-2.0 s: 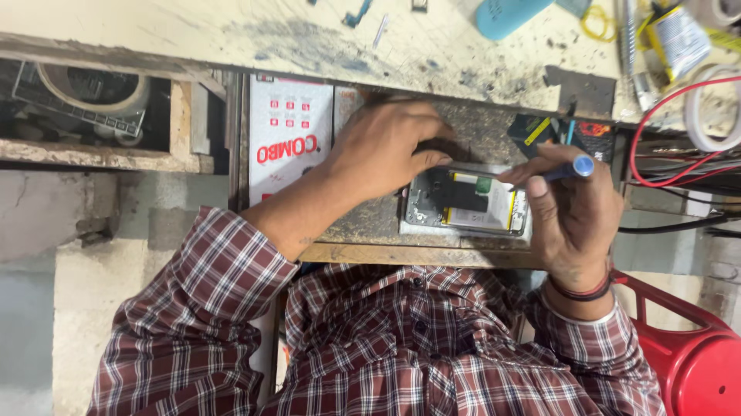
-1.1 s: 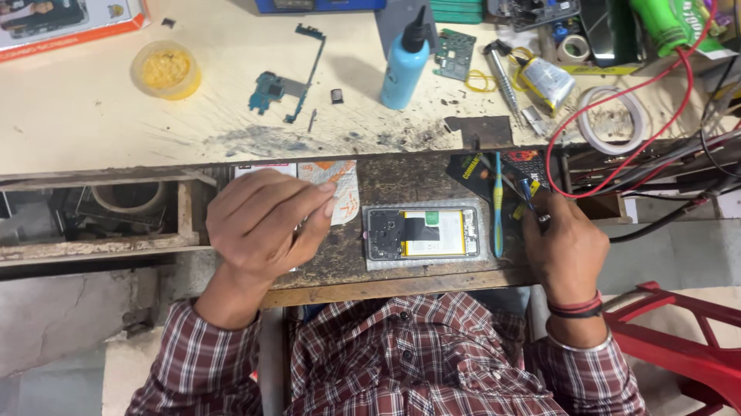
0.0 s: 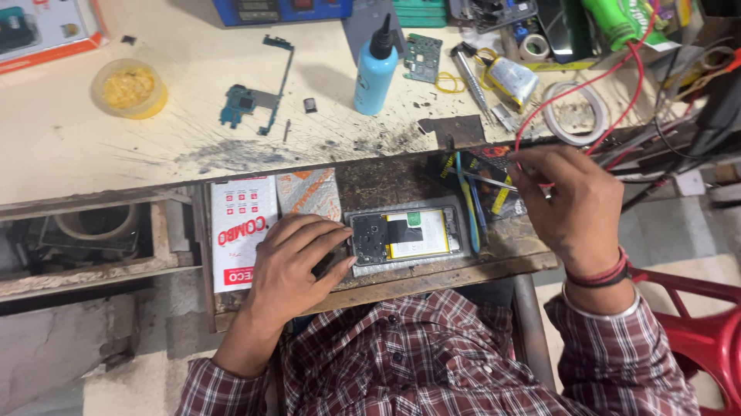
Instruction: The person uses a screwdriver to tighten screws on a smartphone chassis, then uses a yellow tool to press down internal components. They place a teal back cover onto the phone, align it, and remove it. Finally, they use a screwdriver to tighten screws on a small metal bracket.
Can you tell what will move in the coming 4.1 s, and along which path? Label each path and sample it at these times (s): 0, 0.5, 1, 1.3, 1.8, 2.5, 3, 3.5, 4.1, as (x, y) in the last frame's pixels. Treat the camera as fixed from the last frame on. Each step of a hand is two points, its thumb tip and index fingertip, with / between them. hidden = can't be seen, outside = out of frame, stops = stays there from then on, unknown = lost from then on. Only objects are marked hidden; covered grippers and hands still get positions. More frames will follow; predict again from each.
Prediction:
white tape roll: (574, 113) (587, 114) (587, 195) (521, 215) (513, 190) stops
left hand: (350, 258)/(344, 233) (356, 260)/(349, 235) (355, 262)/(348, 236) (356, 268)/(350, 236) (363, 294)/(349, 219) (365, 292)/(352, 219) (363, 288)/(351, 221) (367, 292)/(356, 221) (369, 291)/(357, 222)
right hand: (514, 170)/(519, 160) (601, 153)/(607, 143) (632, 216)/(634, 213) (550, 229)/(556, 222) (522, 220)/(524, 215) (516, 227)/(517, 212) (496, 196)/(501, 180) (539, 147)/(547, 132) (518, 113)/(537, 82)

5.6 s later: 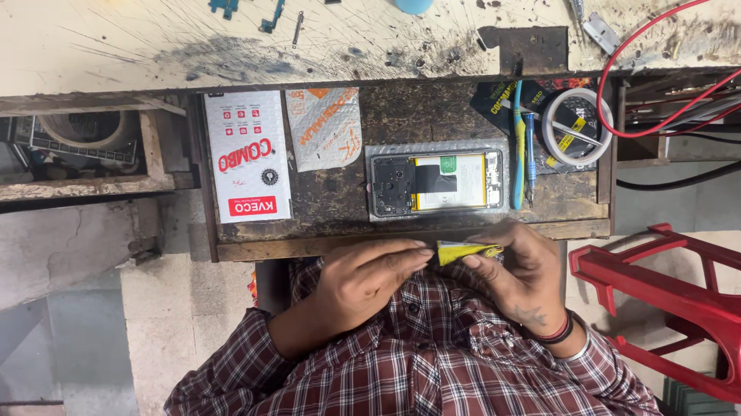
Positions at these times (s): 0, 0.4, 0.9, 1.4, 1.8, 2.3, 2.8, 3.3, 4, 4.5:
yellow and silver glue tube: (465, 251) (471, 254) (475, 182) (418, 176) (413, 179) (410, 170) (412, 163) (428, 161) (452, 160) (473, 158)
left hand: (422, 276)/(425, 256) (408, 262)/(420, 251) (334, 177)/(353, 167) (399, 229)/(380, 163) (404, 241)/(393, 153) (405, 238)/(394, 152) (404, 236)/(394, 152) (404, 236)/(392, 151) stops
right hand: (468, 256)/(477, 241) (481, 260)/(479, 240) (483, 188)/(485, 168) (454, 176)/(430, 163) (470, 178)/(429, 167) (465, 167)/(425, 157) (454, 161)/(428, 149) (463, 167)/(444, 149) (488, 165)/(470, 148) (513, 167)/(490, 151)

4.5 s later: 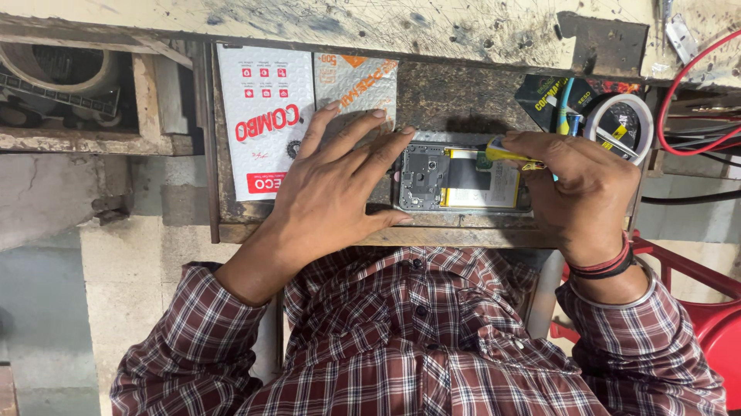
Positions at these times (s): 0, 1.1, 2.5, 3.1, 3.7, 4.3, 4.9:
yellow and silver glue tube: (509, 154) (558, 158) (570, 187) (565, 212) (557, 225) (541, 225) (512, 221)
right hand: (535, 165)/(517, 146) (576, 164)/(567, 149) (590, 202)/(580, 181) (577, 221)/(574, 211) (575, 241)/(566, 223) (563, 230)/(548, 215) (532, 227)/(520, 210)

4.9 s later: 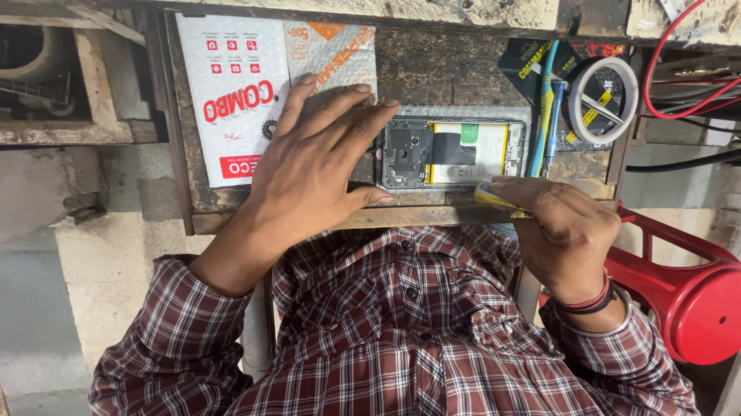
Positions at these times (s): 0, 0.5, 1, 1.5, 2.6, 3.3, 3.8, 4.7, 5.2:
yellow and silver glue tube: (497, 199) (476, 195) (460, 191) (442, 190) (441, 160) (441, 140) (437, 128) (436, 194) (436, 232)
left hand: (386, 204)/(391, 103) (392, 202)/(394, 101) (395, 196)/(399, 98) (402, 197)/(405, 95) (405, 199)/(410, 94) (400, 198)/(409, 95) (398, 198)/(407, 97) (394, 200)/(385, 191) (389, 253)/(391, 273)
right hand: (517, 203)/(504, 187) (508, 202)/(482, 186) (485, 201)/(462, 181) (467, 191)/(441, 178) (474, 170)/(441, 146) (470, 147)/(446, 128) (455, 128)/(441, 114) (432, 205)/(432, 180) (434, 243)/(431, 217)

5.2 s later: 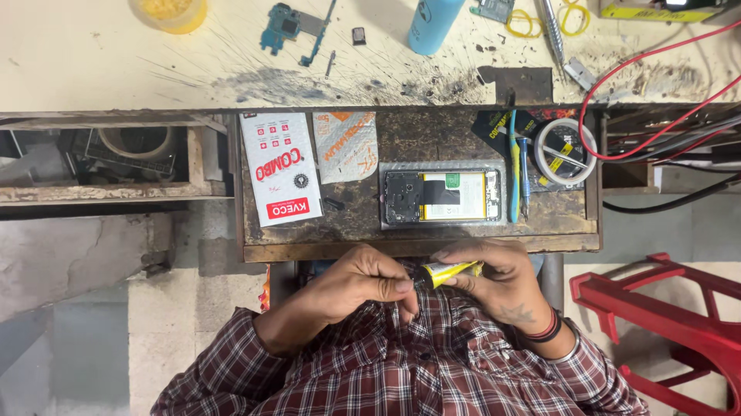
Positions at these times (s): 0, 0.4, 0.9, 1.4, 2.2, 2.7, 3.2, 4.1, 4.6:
yellow and silver glue tube: (449, 272) (450, 269) (461, 229) (429, 228) (462, 262) (410, 267) (349, 268) (309, 283) (353, 260)
small black glue cap: (333, 205) (333, 205) (333, 205) (333, 205) (333, 205) (333, 205) (333, 205) (369, 202) (390, 200)
left hand: (407, 289)/(411, 307) (421, 284)/(410, 293) (422, 230)/(411, 226) (392, 222)/(384, 221) (421, 265)/(422, 239) (398, 268)/(410, 234) (368, 261)/(364, 234) (349, 261)/(344, 261) (398, 238)/(384, 240)
right hand: (448, 282)/(444, 259) (446, 289)/(434, 268) (462, 234)/(442, 226) (428, 238)/(414, 230) (452, 278)/(438, 251) (432, 281)/(425, 247) (483, 252)/(474, 237) (360, 210)/(358, 192) (406, 186)/(407, 163)

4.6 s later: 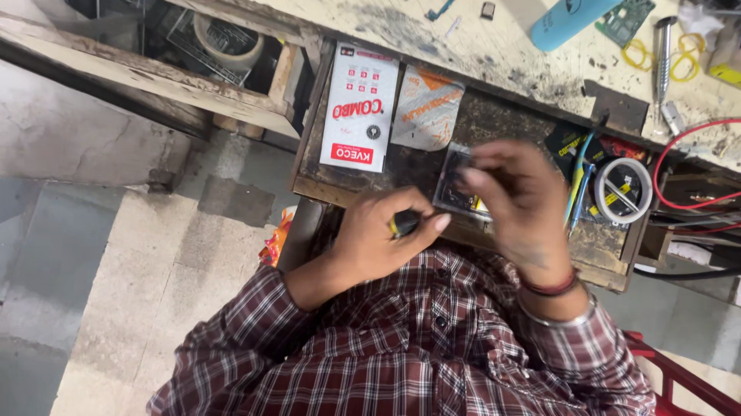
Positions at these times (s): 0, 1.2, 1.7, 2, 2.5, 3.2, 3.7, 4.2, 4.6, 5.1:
yellow and silver glue tube: (402, 224) (452, 227) (452, 212) (440, 203) (712, 133) outside stops
small black glue cap: (461, 177) (487, 224) (474, 210) (452, 192) (681, 108) (695, 61) hidden hidden hidden hidden
dark teal phone back cover: outside outside outside outside outside outside outside outside outside (695, 130)
left hand: (443, 221)/(426, 220) (470, 236)/(466, 217) (459, 218)/(457, 192) (467, 197)/(466, 182) (447, 225)/(453, 151) (435, 228)/(455, 147) (436, 240)/(454, 156) (435, 242)/(455, 159) (436, 236)/(454, 153) (444, 165)/(453, 136)
right hand: (469, 174)/(477, 152) (493, 226)/(499, 212) (471, 210)/(485, 202) (487, 211)/(503, 191) (680, 156)/(703, 152) (680, 153)/(698, 154) (613, 17)/(640, 12) outside/(613, 10) (669, 5)/(677, 13) (695, 178)/(710, 173)

